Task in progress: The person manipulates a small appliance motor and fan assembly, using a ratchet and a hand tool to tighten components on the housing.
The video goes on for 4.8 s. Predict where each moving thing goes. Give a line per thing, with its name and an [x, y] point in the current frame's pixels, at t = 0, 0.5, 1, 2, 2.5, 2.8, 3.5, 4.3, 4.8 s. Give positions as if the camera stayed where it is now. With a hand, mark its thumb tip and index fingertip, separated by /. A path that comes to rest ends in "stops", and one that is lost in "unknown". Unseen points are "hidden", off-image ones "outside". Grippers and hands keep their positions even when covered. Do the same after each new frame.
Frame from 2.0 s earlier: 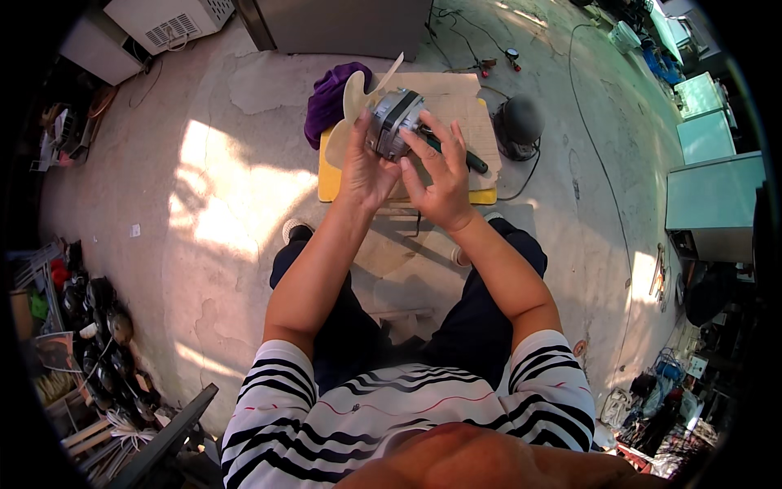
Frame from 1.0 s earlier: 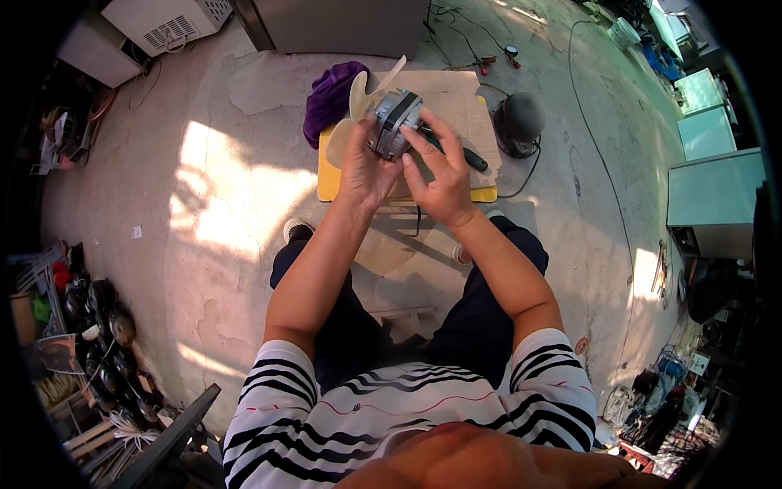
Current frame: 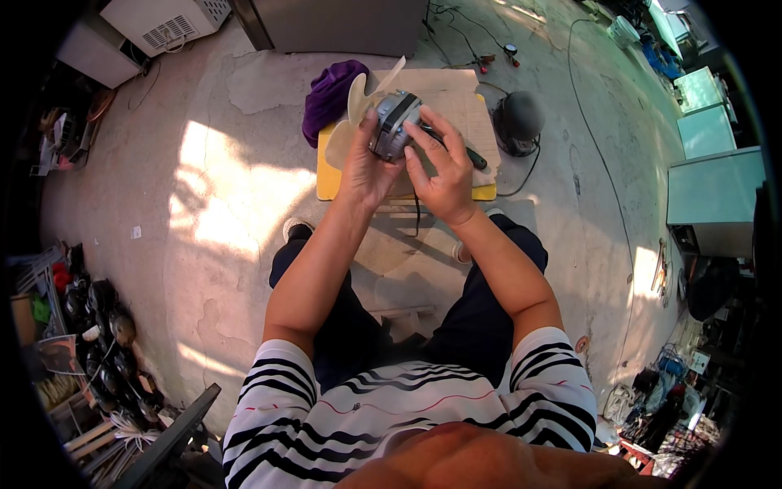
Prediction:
left hand: [367, 110]/[392, 108] [368, 110]/[392, 108] [366, 110]/[392, 108] [379, 114]/[404, 116] stops
right hand: [409, 152]/[405, 128] [413, 147]/[408, 129] [412, 146]/[412, 128] [418, 141]/[424, 134] [418, 141]/[423, 128] [415, 147]/[417, 134] [418, 141]/[419, 129] stops

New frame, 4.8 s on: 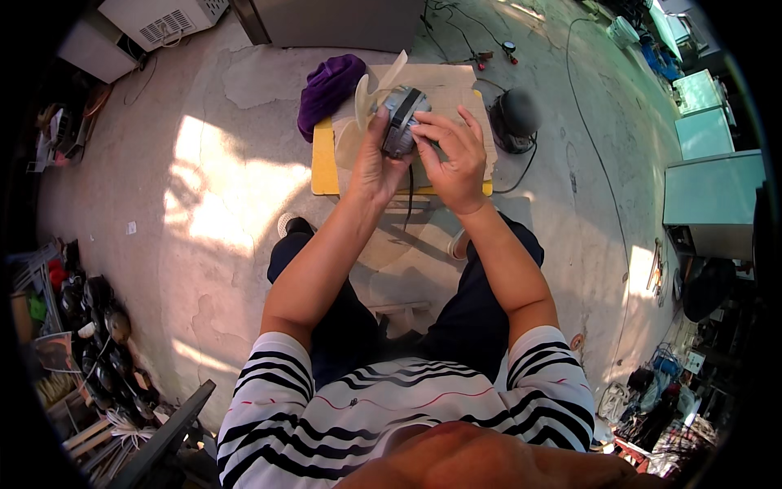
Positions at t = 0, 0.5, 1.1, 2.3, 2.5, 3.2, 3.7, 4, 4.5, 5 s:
silver fan motor with cream blades: [396, 117] [397, 118] [395, 119] [394, 119] [394, 119] [395, 120] [389, 119] [375, 117] [384, 130] [367, 128]
thin metal bolt: hidden hidden hidden [411, 134] [409, 133] [411, 132] [406, 131] [415, 124] [419, 123] [422, 123]
left hand: [379, 106]/[399, 106] [380, 106]/[401, 107] [377, 106]/[399, 107] [370, 107]/[397, 107] [371, 107]/[398, 107] [372, 105]/[398, 106] [365, 104]/[393, 104] [349, 101]/[378, 99] [369, 113]/[389, 114] [361, 113]/[378, 111]
right hand: [416, 136]/[419, 126] [417, 136]/[420, 125] [415, 137]/[418, 126] [416, 136]/[419, 124] [415, 137]/[415, 125] [417, 135]/[421, 125] [415, 142]/[420, 136] [429, 138]/[436, 131] [409, 106]/[405, 104] [377, 131]/[382, 122]

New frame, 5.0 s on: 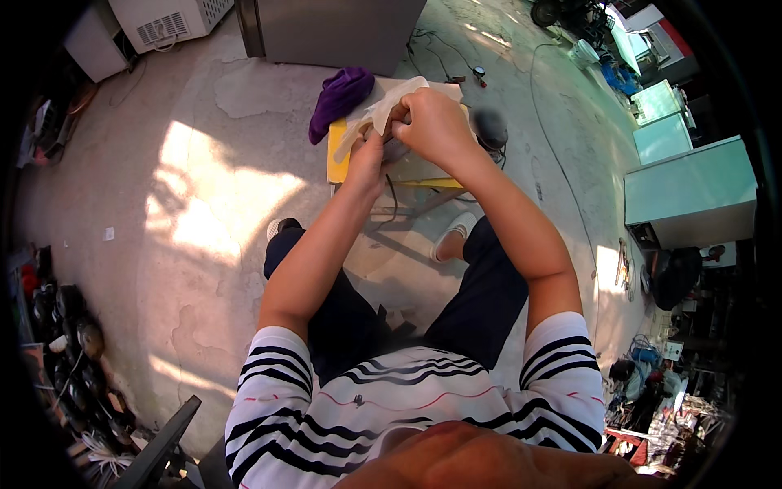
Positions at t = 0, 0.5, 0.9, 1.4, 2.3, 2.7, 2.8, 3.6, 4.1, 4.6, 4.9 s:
silver fan motor with cream blades: [381, 126] [340, 104] [315, 120] [348, 127] [424, 179] [445, 169] [440, 170] [409, 147] [404, 133] stops
thin metal bolt: [422, 127] [419, 129] [408, 143] hidden hidden hidden hidden hidden hidden hidden hidden
left hand: [382, 111]/[388, 114] [310, 88]/[340, 89] [277, 110]/[327, 106] [306, 116]/[357, 112] [385, 169]/[422, 174] [416, 169]/[435, 171] [418, 167]/[437, 167] [397, 137]/[421, 134] [402, 139]/[402, 125] [404, 133]/[407, 125] [403, 129]/[415, 130]
right hand: [397, 125]/[400, 119] [417, 135]/[420, 134] [407, 138]/[406, 137] [404, 134]/[403, 124] [429, 204]/[450, 164] [427, 199]/[483, 160] [424, 201]/[477, 159] [425, 172]/[445, 142] [431, 158]/[437, 145] stops

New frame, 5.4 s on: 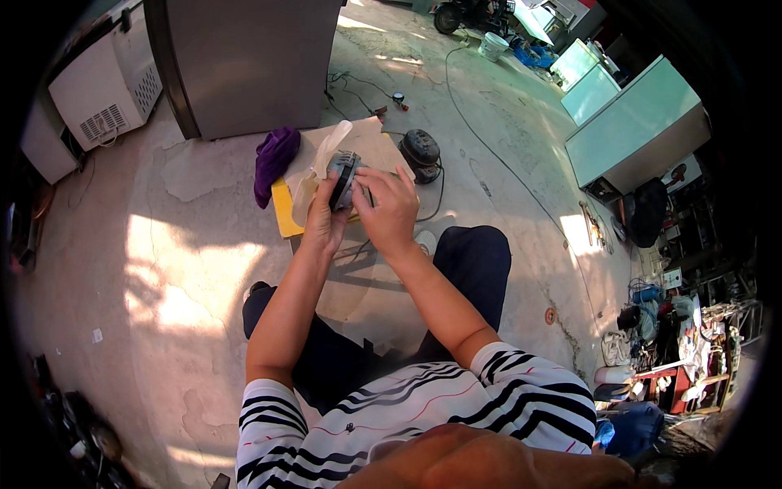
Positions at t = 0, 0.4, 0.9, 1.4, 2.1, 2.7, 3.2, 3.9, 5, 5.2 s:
silver fan motor with cream blades: [337, 177] [338, 178] [343, 179] [336, 184] [300, 182] [300, 175] [321, 169] [325, 169] [334, 186] [331, 186]
ratchet wrench with dark handle: [365, 175] [365, 175] [365, 175] [365, 175] [371, 169] [374, 204] [363, 220] [380, 208] [361, 219] [365, 211]
left hand: [331, 173]/[340, 172] [328, 178]/[335, 175] [333, 177]/[344, 173] [326, 179]/[339, 174] [283, 176]/[299, 168] [286, 170]/[298, 163] [322, 174]/[311, 160] [333, 178]/[314, 157] [314, 175]/[337, 170] [316, 175]/[334, 171]
right hand: [359, 187]/[360, 181] [358, 188]/[360, 184] [360, 194]/[363, 191] [359, 189]/[362, 185] [374, 168]/[378, 161] [391, 175]/[373, 184] [371, 200]/[363, 212] [382, 188]/[374, 202] [381, 211]/[352, 200] [385, 212]/[364, 194]

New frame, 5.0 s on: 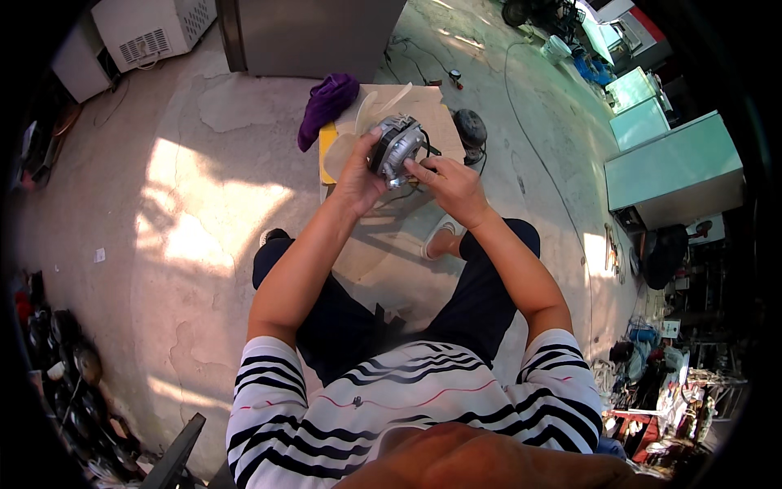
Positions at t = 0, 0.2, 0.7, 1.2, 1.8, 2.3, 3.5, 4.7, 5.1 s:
silver fan motor with cream blades: [390, 143] [386, 142] [377, 131] [384, 127] [379, 145] [384, 143] [377, 125] stops
ratchet wrench with dark handle: [423, 181] [429, 174] [422, 191] [437, 190] [421, 177] [435, 144] [462, 143] stops
left hand: [374, 126]/[394, 128] [375, 127]/[391, 128] [370, 130]/[368, 122] [382, 133]/[370, 117] [363, 126]/[382, 132] [371, 131]/[381, 133] [364, 119]/[381, 120] stops
right hand: [431, 179]/[406, 160] [435, 181]/[420, 158] [429, 189]/[410, 176] [451, 180]/[419, 178] [429, 182]/[419, 163] [439, 150]/[439, 139] [397, 134]/[401, 132] [395, 141]/[400, 135] [395, 141]/[399, 136]

